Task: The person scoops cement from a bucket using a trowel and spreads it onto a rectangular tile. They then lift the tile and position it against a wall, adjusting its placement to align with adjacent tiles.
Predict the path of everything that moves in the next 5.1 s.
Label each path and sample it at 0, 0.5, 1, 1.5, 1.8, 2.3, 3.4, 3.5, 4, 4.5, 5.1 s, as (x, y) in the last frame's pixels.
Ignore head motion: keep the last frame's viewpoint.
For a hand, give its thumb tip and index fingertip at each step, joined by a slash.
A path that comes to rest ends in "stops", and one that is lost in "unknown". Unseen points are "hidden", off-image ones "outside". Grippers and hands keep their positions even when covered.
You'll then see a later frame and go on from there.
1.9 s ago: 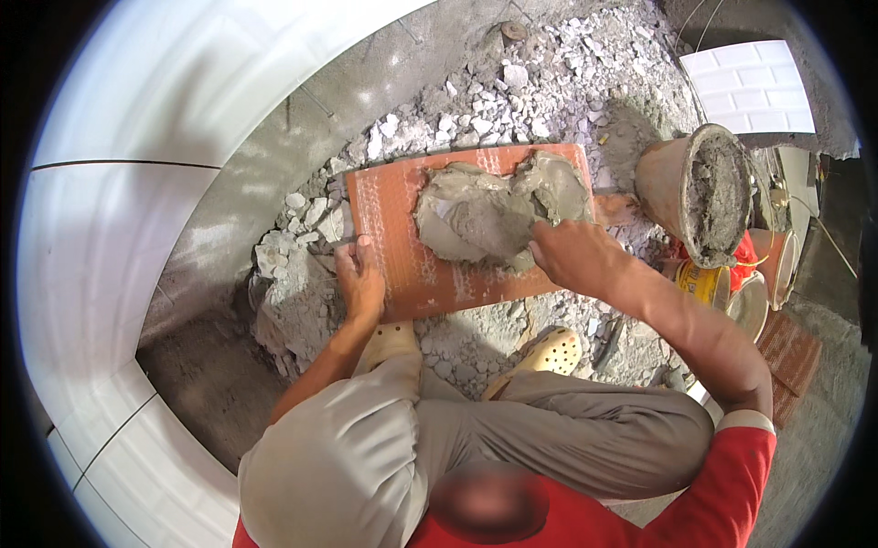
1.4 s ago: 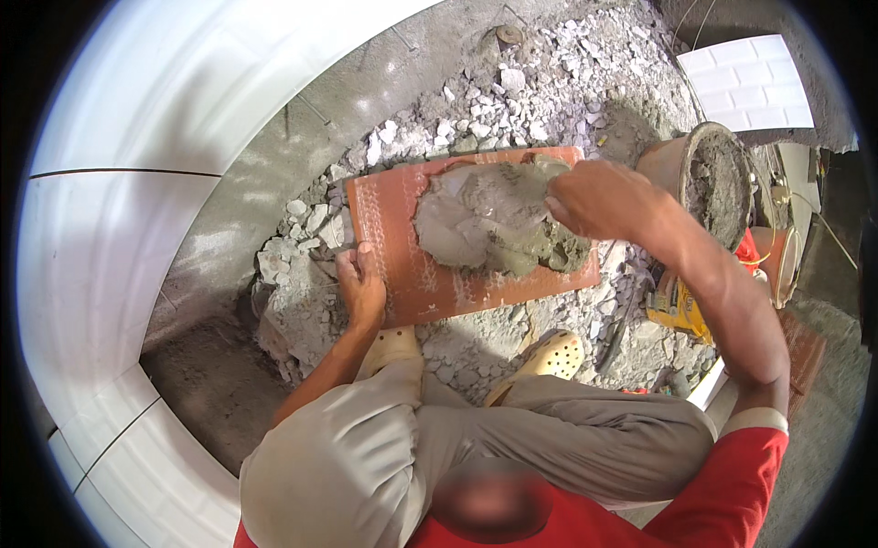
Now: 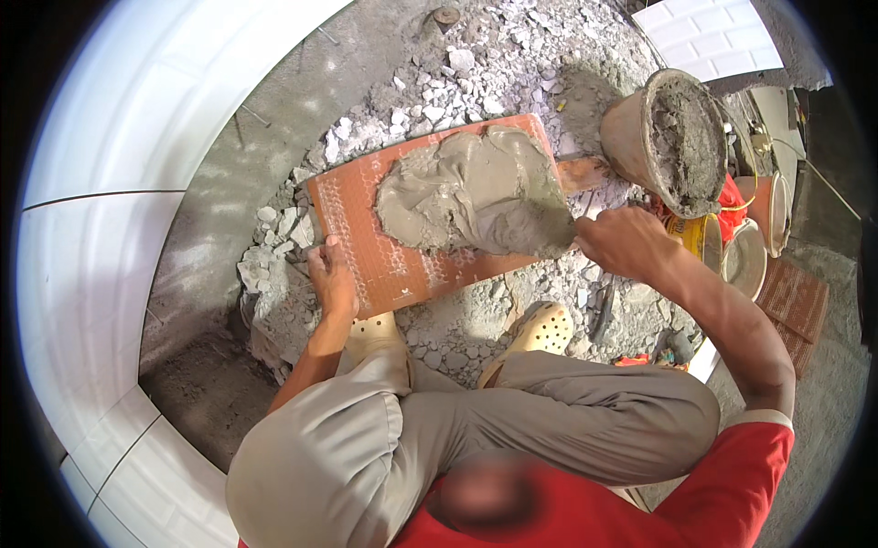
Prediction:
trowel with wooden handle: (551, 230) (578, 228) (510, 247) (490, 252) (507, 238) (466, 249) (546, 185) (565, 187) (584, 179) (586, 193) (587, 208)
right hand: (583, 241)/(598, 241) (607, 242)/(620, 240) (530, 253)/(548, 277) (504, 260)/(519, 258) (537, 252)/(551, 248) (477, 258)/(494, 281) (578, 207)/(585, 208) (589, 205)/(605, 206) (609, 202)/(622, 200) (621, 217)/(623, 211) (629, 220)/(627, 246)

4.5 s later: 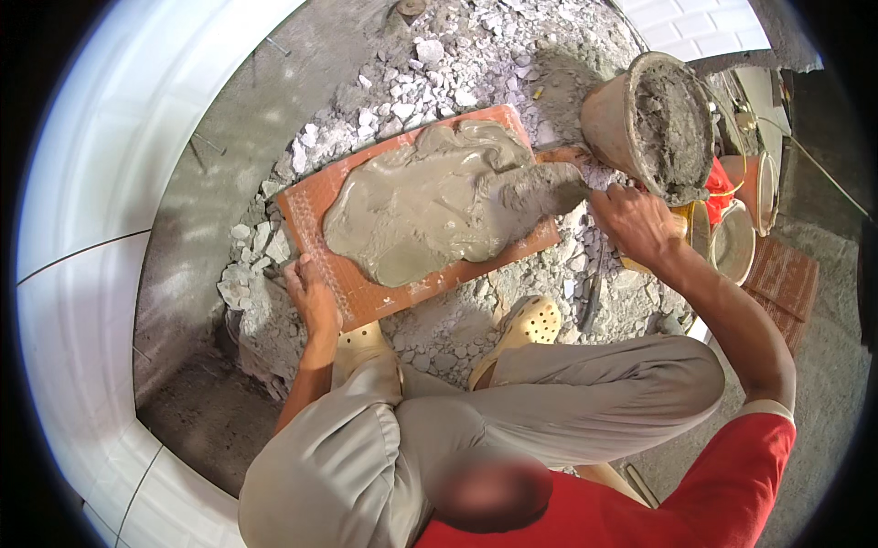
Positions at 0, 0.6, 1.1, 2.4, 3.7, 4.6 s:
trowel with wooden handle: (568, 189) (570, 207) (550, 218) (536, 226) (665, 155) (678, 175)
right hand: (605, 213)/(608, 206) (614, 219)/(613, 245) (578, 225)/(579, 251) (562, 246)/(559, 270) (688, 177)/(686, 179) (715, 199)/(709, 221)

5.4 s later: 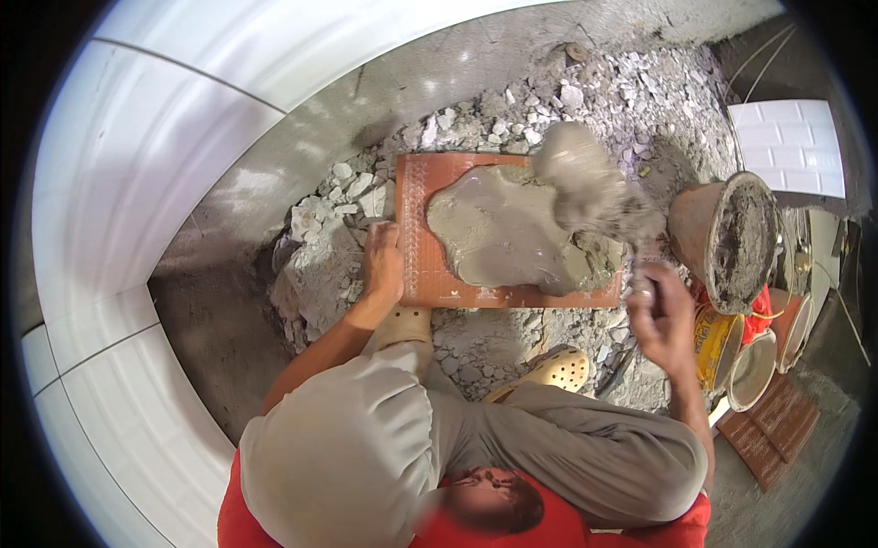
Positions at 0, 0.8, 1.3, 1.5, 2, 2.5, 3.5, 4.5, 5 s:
trowel with wooden handle: (628, 226) (527, 217) (525, 227) (516, 190) (557, 213) (520, 261) (546, 266) (570, 283) (610, 292)
right hand: (637, 298)/(639, 275) (562, 250)/(564, 229) (549, 236)/(570, 236) (545, 195)/(567, 198) (589, 211)/(598, 233) (546, 271)/(558, 271) (587, 286)/(588, 278) (600, 299)/(610, 295) (643, 304)/(647, 300)

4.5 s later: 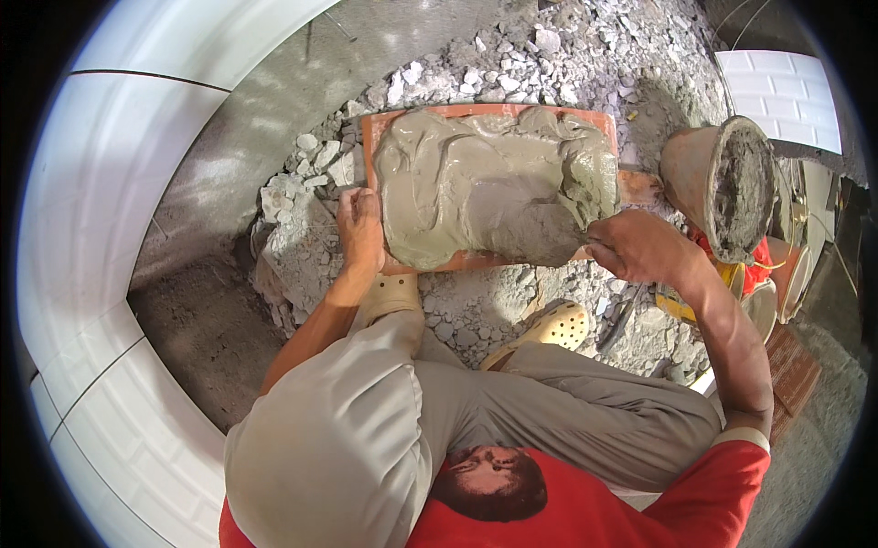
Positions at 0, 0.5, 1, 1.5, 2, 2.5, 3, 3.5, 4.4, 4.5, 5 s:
white brick-pattern tile with terracotta back: (494, 188) (489, 188) (490, 187) (490, 189) (489, 190) (490, 192) (486, 190) (485, 190) (508, 188) (528, 181) (645, 237)
trowel with wooden handle: (562, 236) (620, 244) (636, 220) (595, 191) (641, 222) (655, 251) (780, 246) (795, 262) stops
left hand: (366, 191)/(370, 192) (364, 191)/(366, 191) (364, 192)/(366, 192) (365, 194)/(369, 195) (363, 196)/(367, 196) (362, 195)/(366, 197) (358, 199)/(362, 198) (358, 202)/(363, 200) (347, 200)/(353, 180) (335, 191)/(345, 167) (406, 230)/(426, 200)
right hand: (597, 251)/(606, 245) (642, 255)/(646, 250) (654, 245)/(652, 228) (603, 212)/(606, 201) (646, 249)/(652, 249) (643, 267)/(647, 264) (773, 277)/(771, 283) (687, 218)/(677, 199) (641, 242)/(626, 237) (670, 248)/(655, 242) (782, 288)/(768, 266)

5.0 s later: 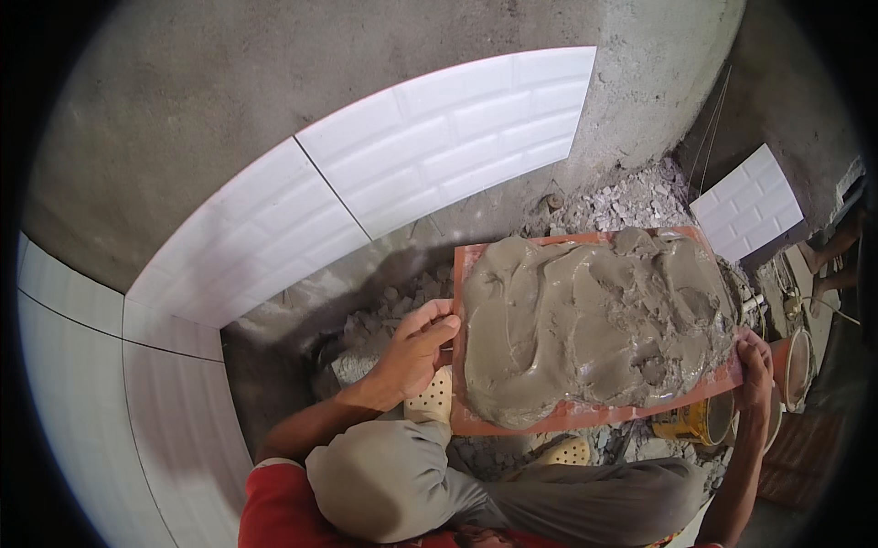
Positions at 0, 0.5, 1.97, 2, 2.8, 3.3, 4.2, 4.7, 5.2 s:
white brick-pattern tile with terracotta back: (598, 329) (624, 320) (647, 9) (643, 11) outside outside (435, 5) stops
left hand: (454, 318)/(466, 308) (467, 305)/(475, 279) unknown
right hand: (744, 342)/(730, 336) (788, 365)/(771, 334) (594, 166)/(569, 159) (587, 166)/(564, 161) outside outside/(585, 0) outside/(579, 6) outside/(587, 6) outside/(592, 6)

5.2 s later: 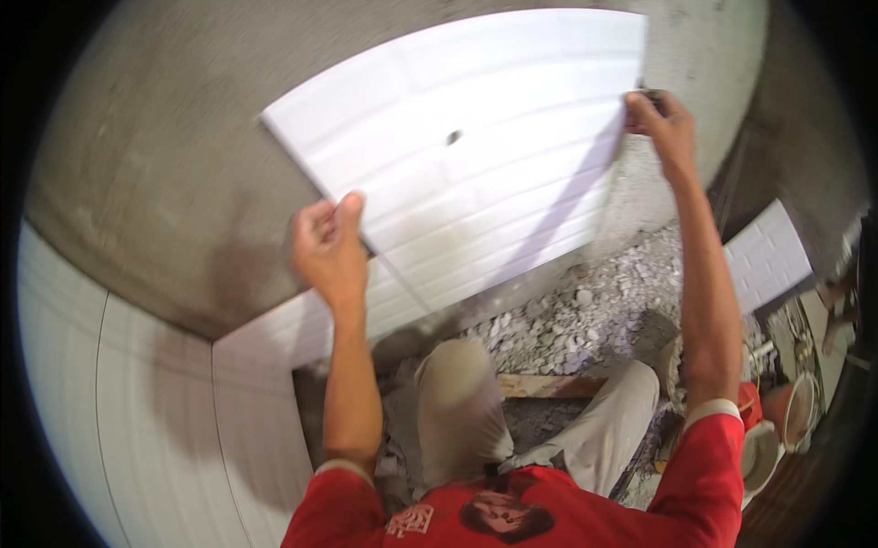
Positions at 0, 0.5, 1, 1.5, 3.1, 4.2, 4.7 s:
white brick-pattern tile with terracotta back: (464, 118) (469, 122) (476, 120) (475, 117) (458, 120) (460, 118) (483, 116)
left hand: (356, 192)/(334, 209) (347, 197)/(333, 219) (341, 197)/(329, 219) stops
right hand: (629, 94)/(634, 97) (617, 96)/(638, 99) (633, 113)/(639, 94) (627, 149)/(618, 129) unknown

